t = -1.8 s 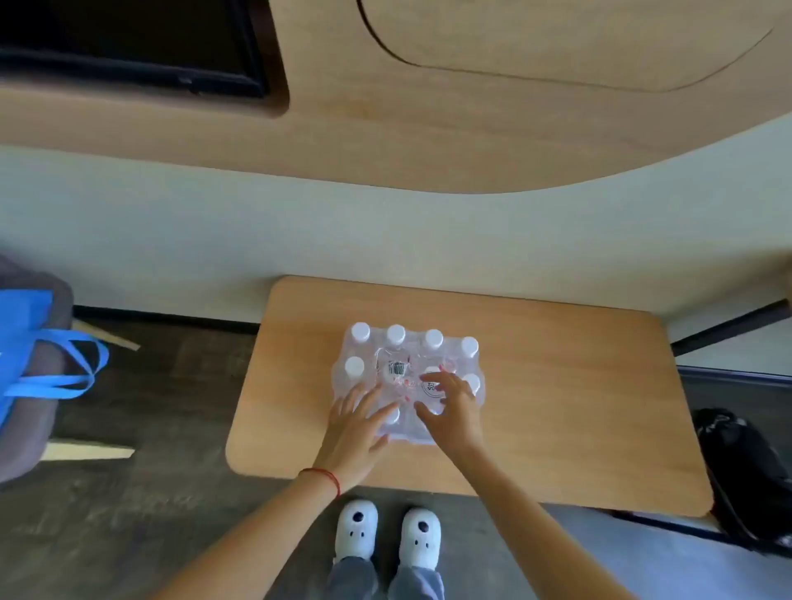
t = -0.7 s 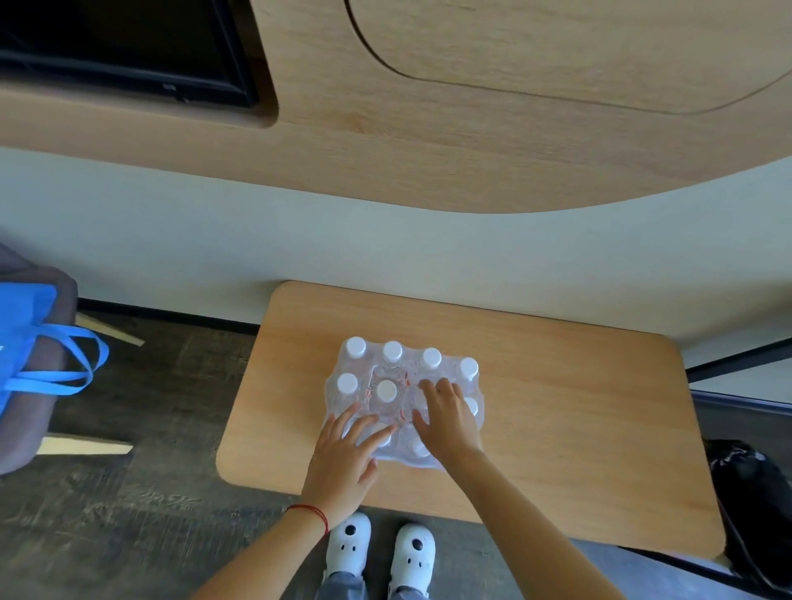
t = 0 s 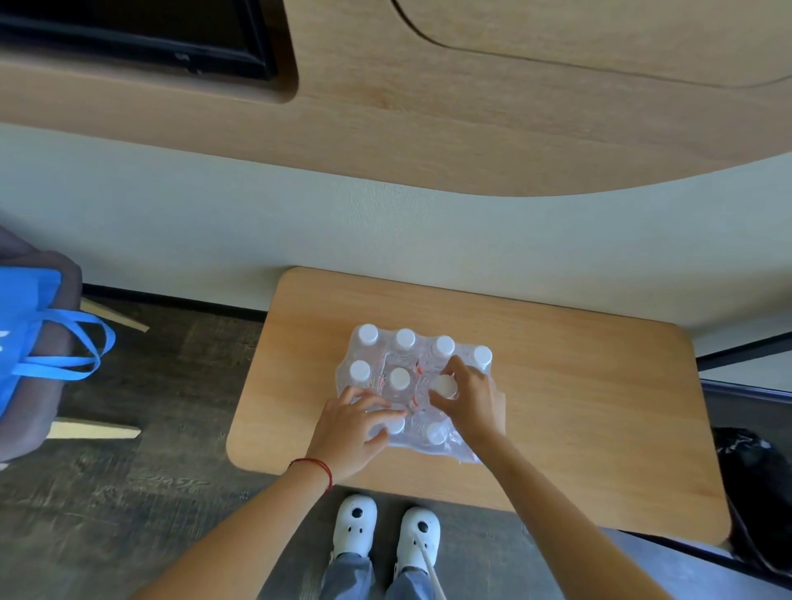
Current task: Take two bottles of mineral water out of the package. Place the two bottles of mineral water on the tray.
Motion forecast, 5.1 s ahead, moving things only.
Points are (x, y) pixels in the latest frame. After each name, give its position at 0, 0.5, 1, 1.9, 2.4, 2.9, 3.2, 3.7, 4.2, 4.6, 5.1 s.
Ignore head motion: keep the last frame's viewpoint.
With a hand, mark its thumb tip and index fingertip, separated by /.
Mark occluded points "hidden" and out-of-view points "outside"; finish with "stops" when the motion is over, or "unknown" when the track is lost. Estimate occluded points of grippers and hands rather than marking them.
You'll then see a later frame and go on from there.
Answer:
clear water bottle with white cap: (442, 392) (451, 389) (390, 358) (368, 363) (407, 342) outside outside hidden outside hidden outside
clear water bottle with white cap: (400, 384) (400, 384) (407, 384) (421, 384) (573, 365) outside hidden hidden hidden hidden hidden
left hand: (388, 424)/(407, 407) (426, 448)/(407, 362) (419, 392)/(416, 337) (396, 395)/(397, 350) (444, 378)/(446, 329) outside unknown
right hand: (431, 390)/(447, 382) (444, 369)/(466, 354) (391, 304)/(411, 296) (408, 384)/(420, 365) (676, 200)/(600, 237) unknown

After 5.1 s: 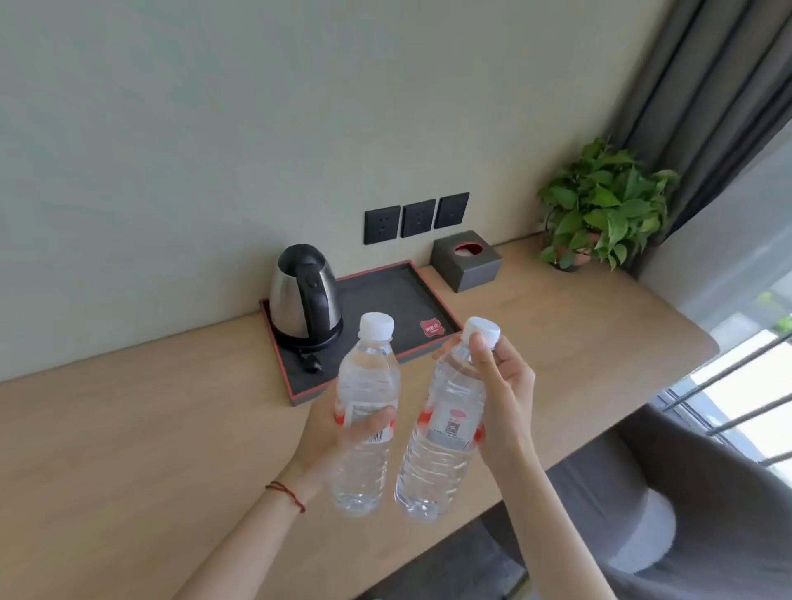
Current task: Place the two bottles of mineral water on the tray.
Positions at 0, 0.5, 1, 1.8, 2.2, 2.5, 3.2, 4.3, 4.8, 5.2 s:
clear water bottle with white cap: (366, 414) (427, 354) (433, 366) (444, 355) (442, 353) (439, 350) (434, 346) (404, 287) (383, 257) (388, 256)
clear water bottle with white cap: (447, 421) (486, 335) (479, 339) (477, 343) (461, 302) (413, 258) (402, 248) stops
left hand: (392, 415)/(385, 396) (449, 351)/(430, 330) (457, 374)/(428, 350) (461, 340)/(452, 334) (460, 340)/(453, 339) (463, 336)/(447, 335) (453, 330)/(442, 330) (401, 241)/(391, 257) (382, 221)/(364, 230) (388, 238)/(381, 229)
right hand: (469, 336)/(453, 346) (479, 278)/(465, 298) (477, 322)/(463, 321) (465, 323)/(471, 314) (453, 272)/(466, 263) (410, 238)/(414, 230) (402, 219)/(396, 216) stops

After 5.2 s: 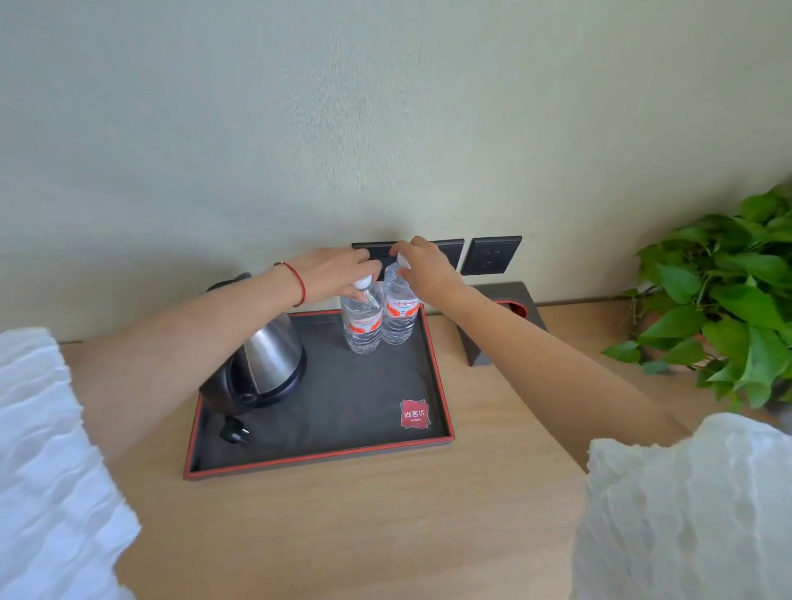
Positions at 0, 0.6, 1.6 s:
left hand: (366, 292)/(364, 275) (370, 265)/(349, 253) (377, 267)/(355, 261)

